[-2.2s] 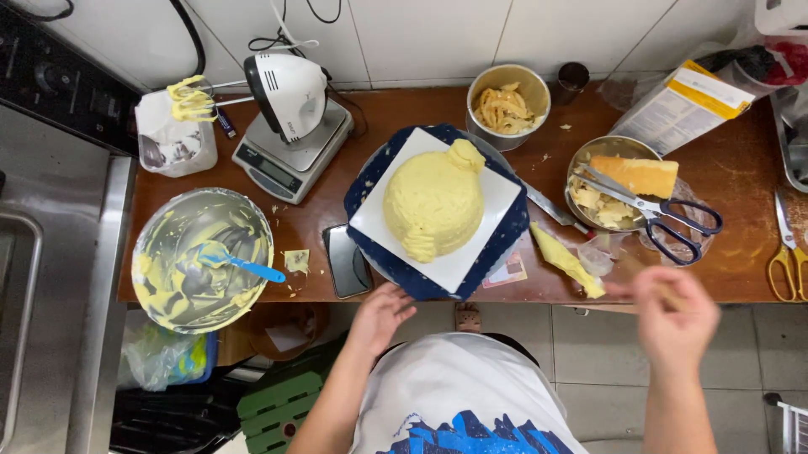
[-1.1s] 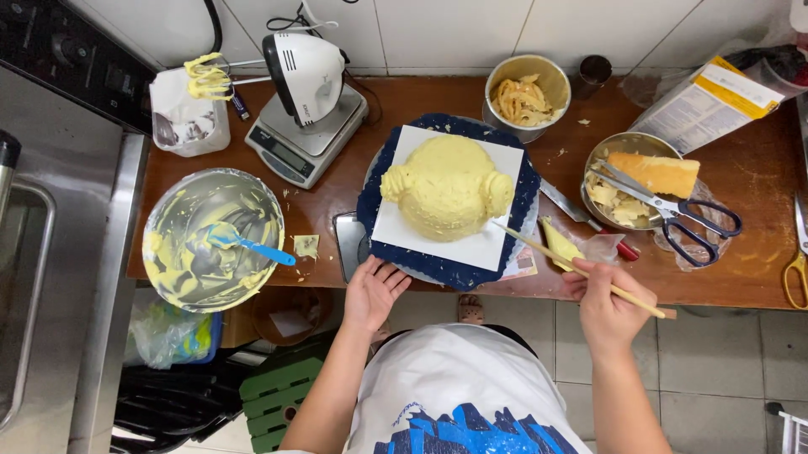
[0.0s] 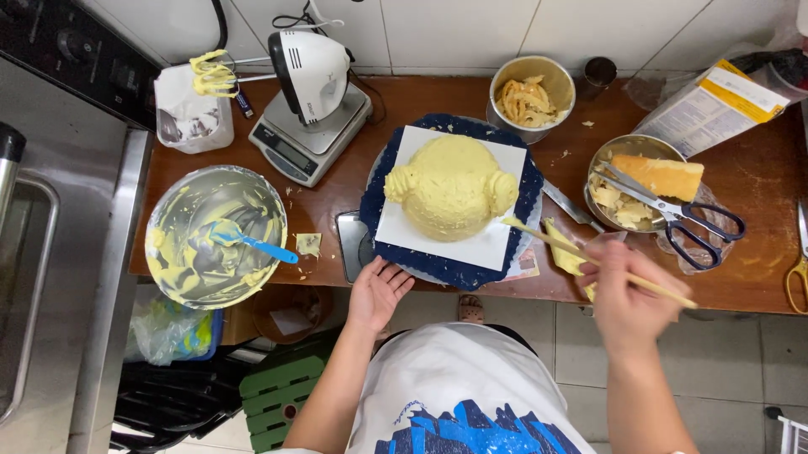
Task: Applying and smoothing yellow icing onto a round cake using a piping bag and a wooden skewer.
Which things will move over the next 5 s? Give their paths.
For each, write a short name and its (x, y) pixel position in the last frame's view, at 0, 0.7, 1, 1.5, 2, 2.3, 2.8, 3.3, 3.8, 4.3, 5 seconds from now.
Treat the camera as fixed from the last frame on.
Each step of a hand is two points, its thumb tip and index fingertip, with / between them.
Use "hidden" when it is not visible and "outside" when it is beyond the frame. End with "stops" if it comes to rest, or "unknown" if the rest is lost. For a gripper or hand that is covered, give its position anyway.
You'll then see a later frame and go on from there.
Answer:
long wooden icing stick: (600, 264) (608, 267) (604, 268) (608, 267) (585, 265) (609, 275) (590, 261) (627, 274) (581, 272) (576, 283) (585, 281)
right hand: (612, 242)/(596, 246) (635, 254)/(605, 256) (629, 252)/(604, 257) (654, 254)/(614, 262) (620, 250)/(590, 259) (639, 261)/(612, 264) (620, 249)/(595, 255) (677, 271)/(638, 269) (628, 264)/(584, 265) (599, 273)/(573, 272) (632, 286)/(591, 274)

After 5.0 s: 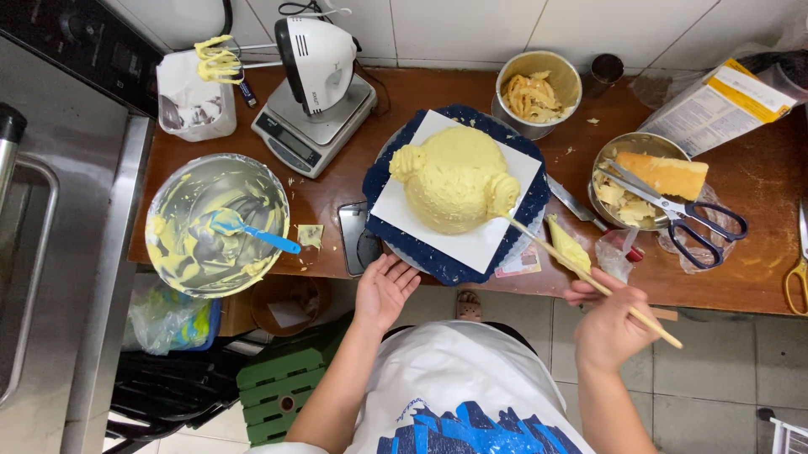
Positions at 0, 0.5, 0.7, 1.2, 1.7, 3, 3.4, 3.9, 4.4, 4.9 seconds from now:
long wooden icing stick: (591, 279) (577, 277) (572, 270) (598, 239) (627, 247) (634, 234) (623, 224) (633, 233) (610, 206) (619, 220)
right hand: (639, 285)/(597, 272) (592, 272)/(580, 268) (574, 262)/(570, 257) (578, 227)/(581, 220) (632, 240)/(635, 249) (635, 223)/(636, 227) (633, 205)/(625, 213) (622, 223)/(626, 216) (602, 198)/(600, 199) (612, 211)/(616, 210)

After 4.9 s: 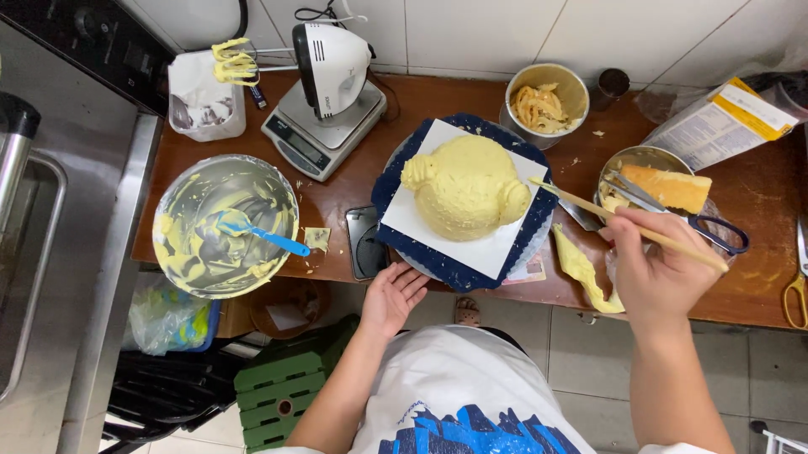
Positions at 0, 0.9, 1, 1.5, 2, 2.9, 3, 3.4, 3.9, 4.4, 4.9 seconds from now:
long wooden icing stick: (627, 224) (616, 215) (620, 202) (571, 185) (566, 251) (555, 282) (558, 284) (560, 278) (555, 285) (563, 273) (557, 270)
left hand: (391, 266)/(414, 263) (395, 266)/(415, 263) (396, 267)/(416, 263) (400, 272)/(419, 271) (398, 270)/(418, 266) (404, 262)/(414, 266) (405, 261)/(414, 266) (405, 261)/(415, 266) (407, 261)/(416, 266) stops
right hand: (621, 215)/(624, 214) (609, 209)/(612, 203) (612, 196)/(616, 195) (553, 179)/(564, 177) (544, 250)/(557, 241) (555, 300)/(562, 290) (560, 302)/(565, 292) (576, 304)/(577, 294) (573, 313)/(576, 303) (575, 295)/(580, 284) (570, 292)/(574, 283)

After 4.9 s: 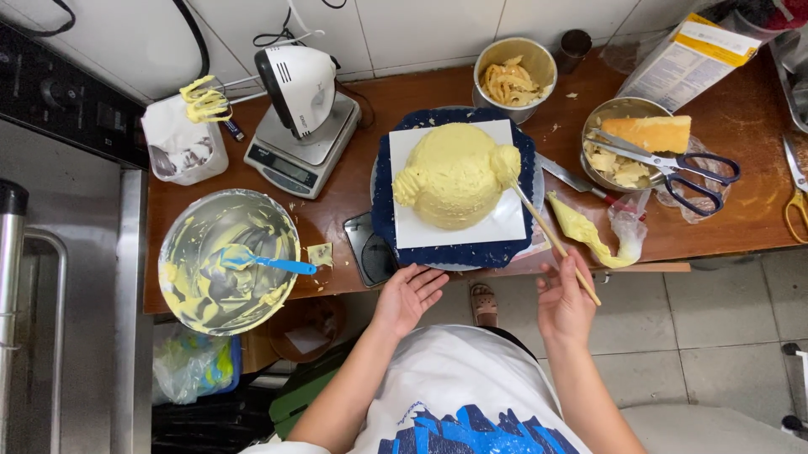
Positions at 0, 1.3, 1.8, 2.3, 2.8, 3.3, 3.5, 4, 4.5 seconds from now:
long wooden icing stick: (554, 242) (557, 244) (567, 262) (564, 258) (561, 262) (559, 257) (567, 264) (572, 265) (575, 260)
right hand: (571, 261)/(573, 251) (571, 265)/(577, 254) (583, 284)/(589, 275) (580, 281)/(585, 270) (578, 284)/(582, 274) (575, 278)/(580, 268) (583, 284)/(588, 274) (571, 275)/(576, 272) (573, 265)/(576, 264)

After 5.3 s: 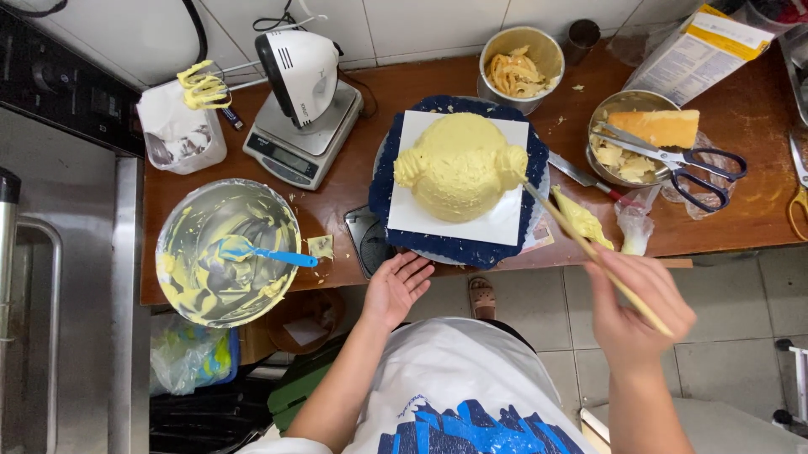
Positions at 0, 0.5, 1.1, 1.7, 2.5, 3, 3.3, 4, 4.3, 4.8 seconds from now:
long wooden icing stick: (593, 255) (593, 245) (593, 228) (620, 173) (631, 173) (603, 210) (599, 211) (587, 204) (582, 224) (641, 132)
left hand: (396, 257)/(414, 255) (391, 257)/(410, 253) (400, 261)/(419, 258) (398, 261)/(418, 253) (395, 260)/(415, 252) (400, 259)/(417, 253) (412, 258)/(422, 256) (412, 259)/(426, 261) (398, 254)/(389, 240) (387, 256)/(401, 240)
right hand: (589, 262)/(601, 255) (593, 253)/(600, 239) (587, 235)/(593, 216) (615, 179)/(622, 163) (655, 166)/(652, 163) (636, 215)/(632, 216) (633, 219)/(630, 222) (621, 217)/(610, 222) (613, 233)/(600, 238) (658, 123)/(659, 123)

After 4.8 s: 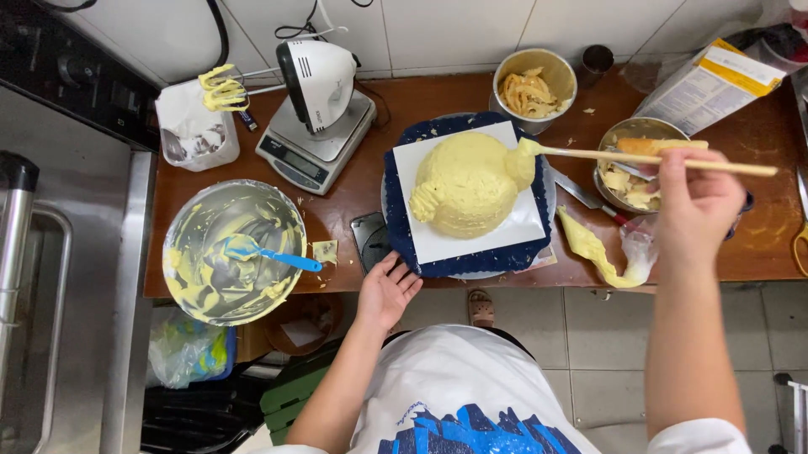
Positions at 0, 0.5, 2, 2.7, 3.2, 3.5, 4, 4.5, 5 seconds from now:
long wooden icing stick: (649, 159) (631, 111) (631, 194) (620, 252) (365, 255) (361, 275) (323, 312) (449, 307) (629, 248)
blue spatula: (274, 255) (274, 255) (274, 255) (274, 255) (263, 270) (243, 289) (251, 296) stops
left hand: (390, 263)/(404, 248) (390, 265)/(403, 252) (396, 265)/(413, 258) (362, 258)/(366, 246) (288, 294)/(311, 281) (233, 338)/(261, 336) (252, 352)/(287, 336) (372, 315)/(389, 307) (405, 260)/(420, 262)
right hand: (667, 151)/(667, 151) (625, 113)/(630, 107) (671, 194)/(659, 196) (651, 259)/(641, 260) (381, 257)/(374, 249) (367, 276)/(361, 271) (334, 319)/(312, 316) (451, 319)/(449, 309) (637, 242)/(631, 237)

